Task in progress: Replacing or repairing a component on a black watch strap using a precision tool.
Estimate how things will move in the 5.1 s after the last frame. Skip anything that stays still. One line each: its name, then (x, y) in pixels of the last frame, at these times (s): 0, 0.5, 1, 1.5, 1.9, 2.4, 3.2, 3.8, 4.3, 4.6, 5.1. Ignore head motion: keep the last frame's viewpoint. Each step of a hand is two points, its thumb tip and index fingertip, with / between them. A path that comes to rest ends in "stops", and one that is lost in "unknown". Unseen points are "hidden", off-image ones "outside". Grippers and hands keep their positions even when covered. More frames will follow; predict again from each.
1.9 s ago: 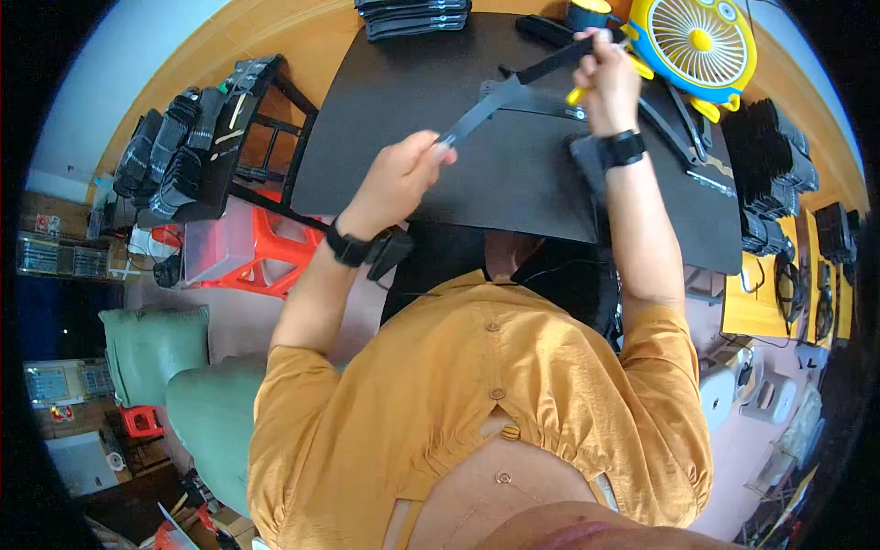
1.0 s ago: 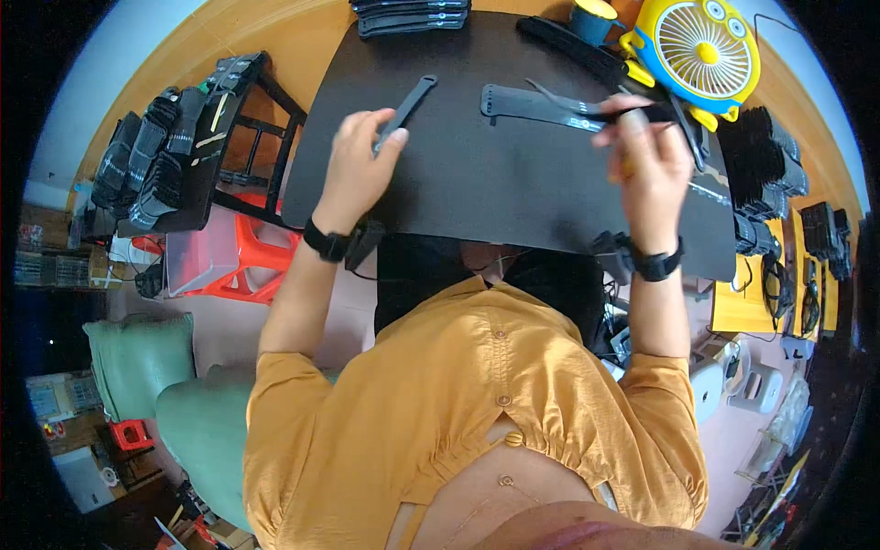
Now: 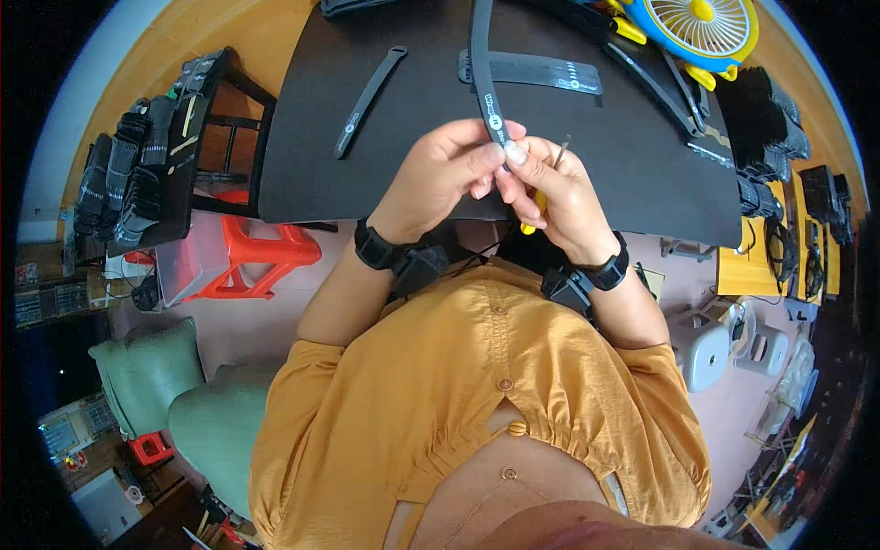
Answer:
black hook-and-loop strap: (481, 71) (438, 74) (444, 79) (432, 83) (437, 84) (437, 90) (465, 93) (460, 101) (461, 99) (439, 105) (403, 120)
yellow-handled precision screwdriver: (540, 198) (496, 144) (493, 145) (494, 142) hidden hidden hidden hidden hidden hidden (530, 213)
left hand: (488, 131)/(515, 134) (453, 119)/(486, 118) (456, 118)/(486, 123) (459, 119)/(483, 125) (463, 125)/(484, 134) (481, 146)/(462, 147) (461, 145)/(470, 143) (461, 138)/(470, 144) (442, 123)/(474, 135) (447, 129)/(473, 135) (463, 148)/(478, 142)
right hand: (520, 147)/(505, 177) (506, 155)/(502, 157) (504, 157)/(498, 150) (504, 156)/(499, 147) (501, 158)/(479, 127) (499, 153)/(485, 130) (493, 163)/(478, 139) (495, 155)/(483, 132) (494, 164)/(480, 139) (495, 167)/(481, 143) (503, 174)/(489, 158)

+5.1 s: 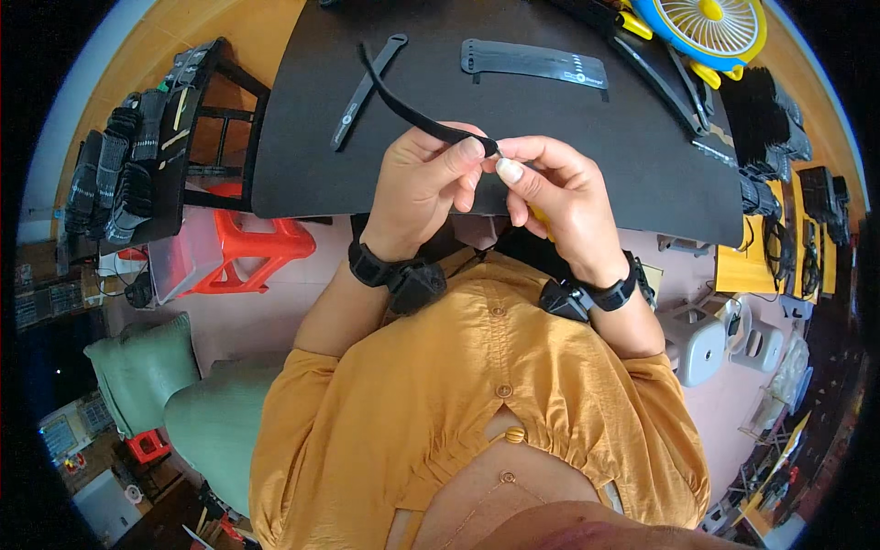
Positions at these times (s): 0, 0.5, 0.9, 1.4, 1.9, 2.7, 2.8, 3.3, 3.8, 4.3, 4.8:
black hook-and-loop strap: (406, 111) (425, 113) (416, 114) (405, 122) (439, 108) (448, 127) (464, 148) (470, 153) (465, 152) (470, 166) (471, 168)
yellow-handled precision screwdriver: (536, 210) (538, 213) (528, 212) (490, 156) (508, 142) (492, 162) (493, 168) (540, 220) (491, 166) (488, 178) (488, 180)
left hand: (468, 141)/(483, 135) (474, 136)/(493, 150) (469, 129)/(483, 160) (460, 131)/(481, 149) (466, 142)/(478, 155) (453, 139)/(459, 148) (471, 154)/(468, 134) (471, 167)/(465, 156) (463, 166)/(462, 152) (465, 176)/(465, 165) (466, 179)/(466, 168)
right hand: (509, 169)/(494, 152) (517, 168)/(496, 158) (502, 165)/(490, 155) (490, 162)/(487, 148) (508, 157)/(501, 134) (499, 173)/(486, 149) (504, 181)/(489, 161) (518, 165)/(495, 186) (502, 175)/(490, 200) (501, 192)/(490, 211) (499, 193)/(492, 212)

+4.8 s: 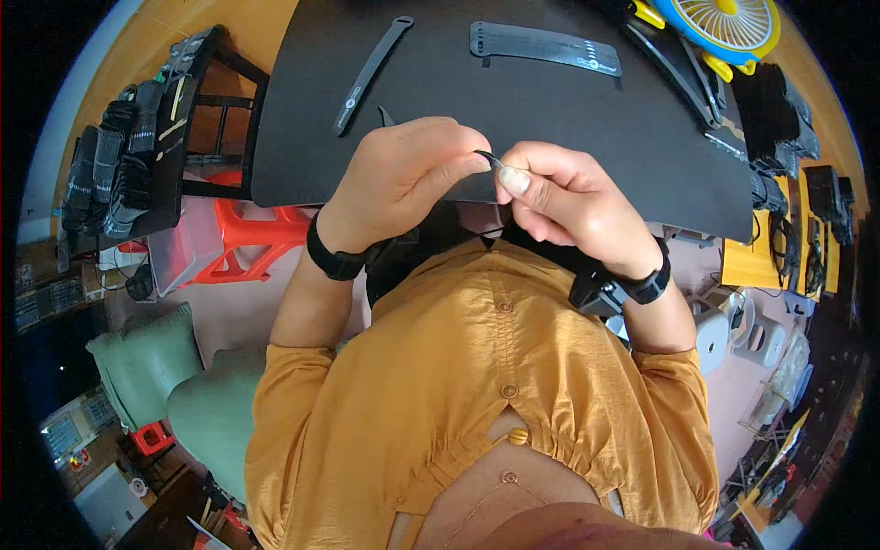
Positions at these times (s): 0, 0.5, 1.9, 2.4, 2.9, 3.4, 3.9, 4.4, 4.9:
black hook-and-loop strap: (484, 154) (487, 142) (490, 140) (480, 147) (480, 151) (481, 148) (461, 116) (459, 120) (450, 113)
yellow-handled precision screwdriver: (502, 166) (500, 154) (563, 159) (558, 161) (555, 163) (548, 167) (532, 176) (525, 173) (519, 172)
left hand: (478, 165)/(478, 154) (477, 151)/(479, 152) (472, 146)/(485, 114) (466, 149)/(467, 143) (464, 150)/(465, 148) (470, 147)/(470, 152) (463, 159)/(451, 154) (453, 165)/(447, 162) (448, 161)/(446, 161)
right hand: (514, 180)/(505, 200) (524, 165)/(512, 157) (512, 149)/(510, 133) (505, 153)/(493, 146) (505, 156)/(492, 151) (506, 157)/(496, 146) (503, 156)/(487, 140) (487, 169)/(474, 152) (463, 163)/(464, 141)

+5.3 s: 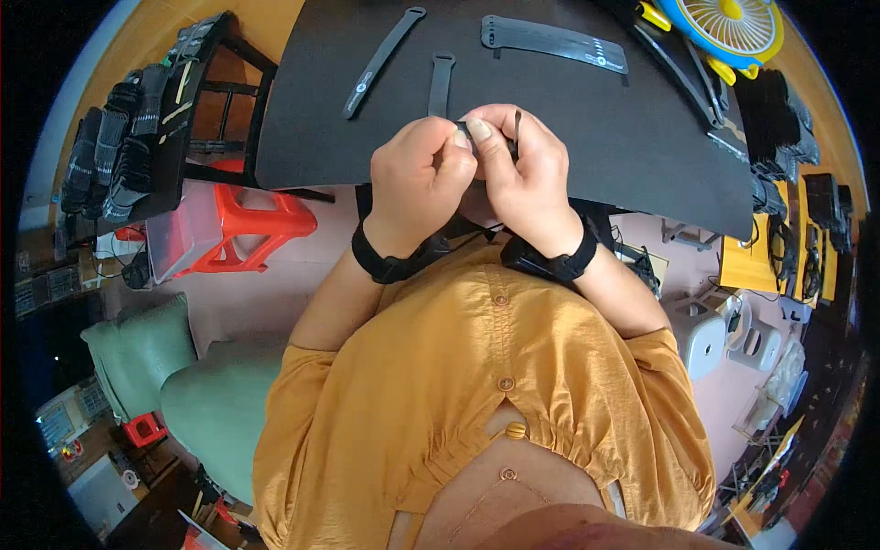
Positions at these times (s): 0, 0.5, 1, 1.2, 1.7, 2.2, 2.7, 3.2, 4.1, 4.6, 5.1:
black hook-and-loop strap: (440, 96) (436, 91) (437, 91) (435, 119) (444, 87) (451, 94) (510, 95) (505, 124) (564, 134) (562, 117) (547, 68)
black hook-and-loop strap: hidden hidden hidden hidden hidden hidden (475, 137) (478, 157) (502, 116) (504, 88) (490, 25)
yellow-handled precision screwdriver: (514, 146) (516, 139) (508, 153) (517, 133) (523, 157) (520, 130) (537, 140) (554, 152) (623, 148) (664, 127) (656, 93)
left hand: (460, 142)/(457, 144) (460, 141)/(454, 145) (441, 140)/(446, 157) (449, 151)/(446, 170) (453, 144)/(455, 160) (456, 145)/(445, 151) (464, 153)/(480, 163) (495, 170)/(501, 149) (506, 132)/(519, 145) (498, 123)/(488, 123) (486, 59)/(462, 60)
right hand: (481, 126)/(474, 124) (470, 128)/(466, 128) (464, 139)/(464, 138) (474, 120)/(468, 129) (472, 138)/(471, 137) (472, 112)/(469, 110) (487, 104)/(474, 115) (530, 85)/(510, 104) (631, 102)/(599, 115) (621, 110)/(619, 115) (619, 82)/(623, 91)

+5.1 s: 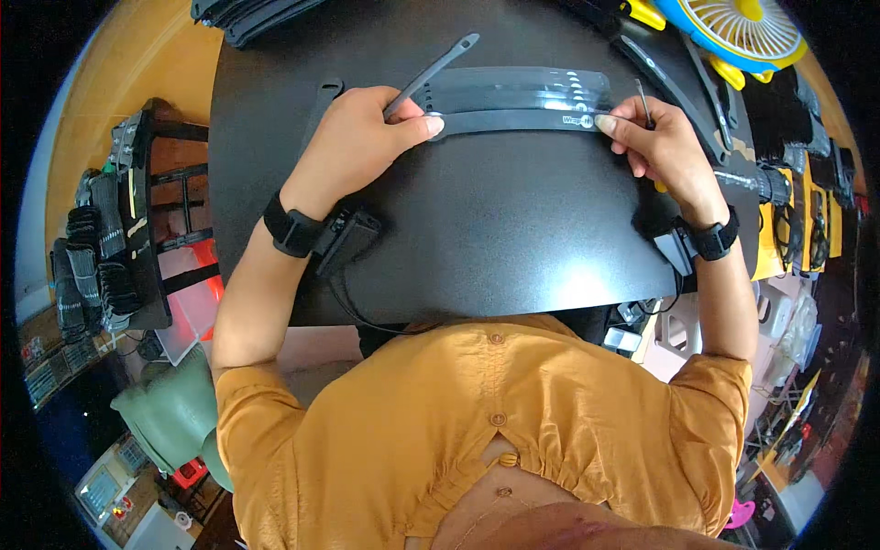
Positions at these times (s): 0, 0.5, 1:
black hook-and-loop strap: (429, 73) (416, 73) (396, 53)
left hand: (433, 126)/(406, 128) (429, 123)/(401, 130) (413, 87)/(387, 107)
right hand: (605, 122)/(610, 129) (606, 119)/(614, 132) (611, 108)/(618, 110)

